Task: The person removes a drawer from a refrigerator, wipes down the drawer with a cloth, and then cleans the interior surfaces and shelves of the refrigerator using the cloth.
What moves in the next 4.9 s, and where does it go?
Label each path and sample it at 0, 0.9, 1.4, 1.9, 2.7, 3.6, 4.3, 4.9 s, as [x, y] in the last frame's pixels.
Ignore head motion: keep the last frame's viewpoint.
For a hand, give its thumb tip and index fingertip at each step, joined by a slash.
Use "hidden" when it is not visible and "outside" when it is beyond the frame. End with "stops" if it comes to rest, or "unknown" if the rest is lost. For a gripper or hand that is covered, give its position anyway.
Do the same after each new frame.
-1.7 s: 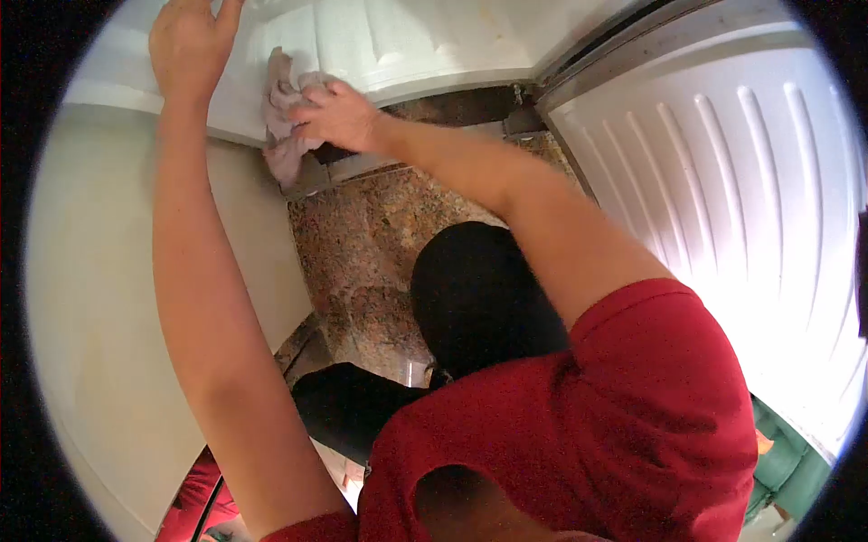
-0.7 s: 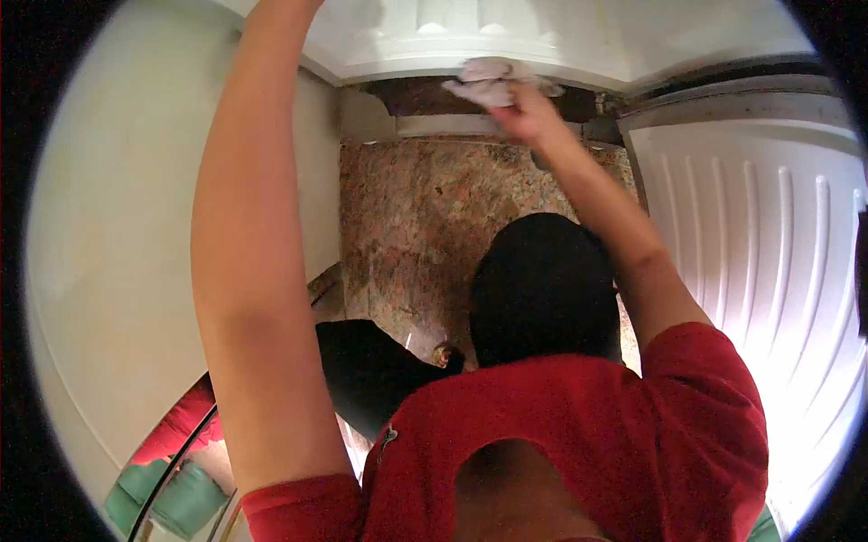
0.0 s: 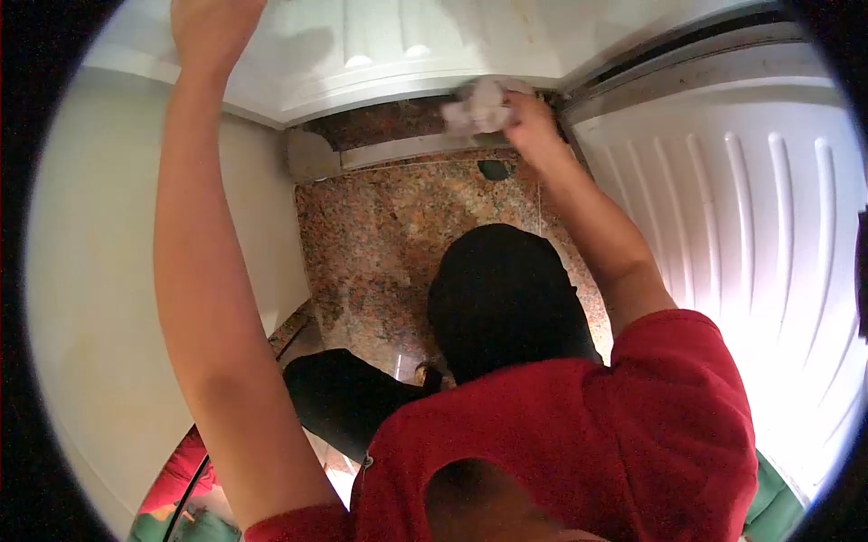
grey cleaning cloth: [481, 106] [379, 87] [374, 100] [367, 117] [284, 74] [141, 137] [289, 144] [410, 86]
right hand: [495, 113]/[490, 93] [397, 65]/[387, 70] unknown

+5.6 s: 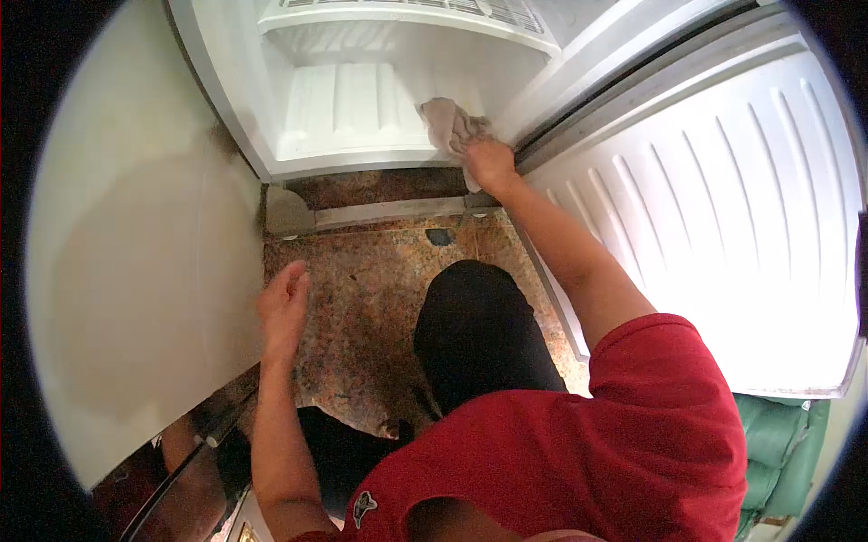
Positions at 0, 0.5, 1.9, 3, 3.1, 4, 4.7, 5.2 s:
grey cleaning cloth: [452, 130] [448, 131] [322, 243] [275, 281] [281, 299] [461, 527] outside hidden
left hand: [304, 278]/[299, 267] [304, 284]/[299, 272] [320, 262]/[318, 247] [266, 255]/[285, 245] [274, 274]/[288, 265] outside/[448, 518] outside [781, 503]/[774, 489]
right hand: [473, 159]/[476, 155] [458, 156]/[470, 133] [349, 251]/[349, 231] [296, 319]/[299, 283] [302, 333]/[304, 297] outside/[488, 521] unknown

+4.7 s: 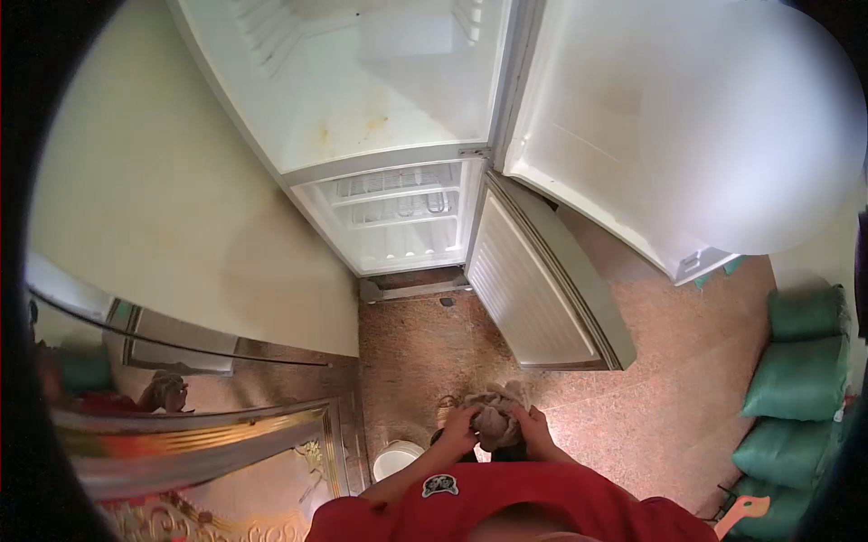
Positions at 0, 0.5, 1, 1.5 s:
grey cleaning cloth: [495, 419] [574, 434] [627, 436] [705, 452]
left hand: [484, 422]/[488, 408] [557, 420]/[558, 412] [610, 429]/[607, 420] [673, 410]/[667, 406]
right hand: [515, 406]/[509, 405] [602, 421]/[590, 422] [650, 432]/[639, 431] [720, 450]/[710, 448]

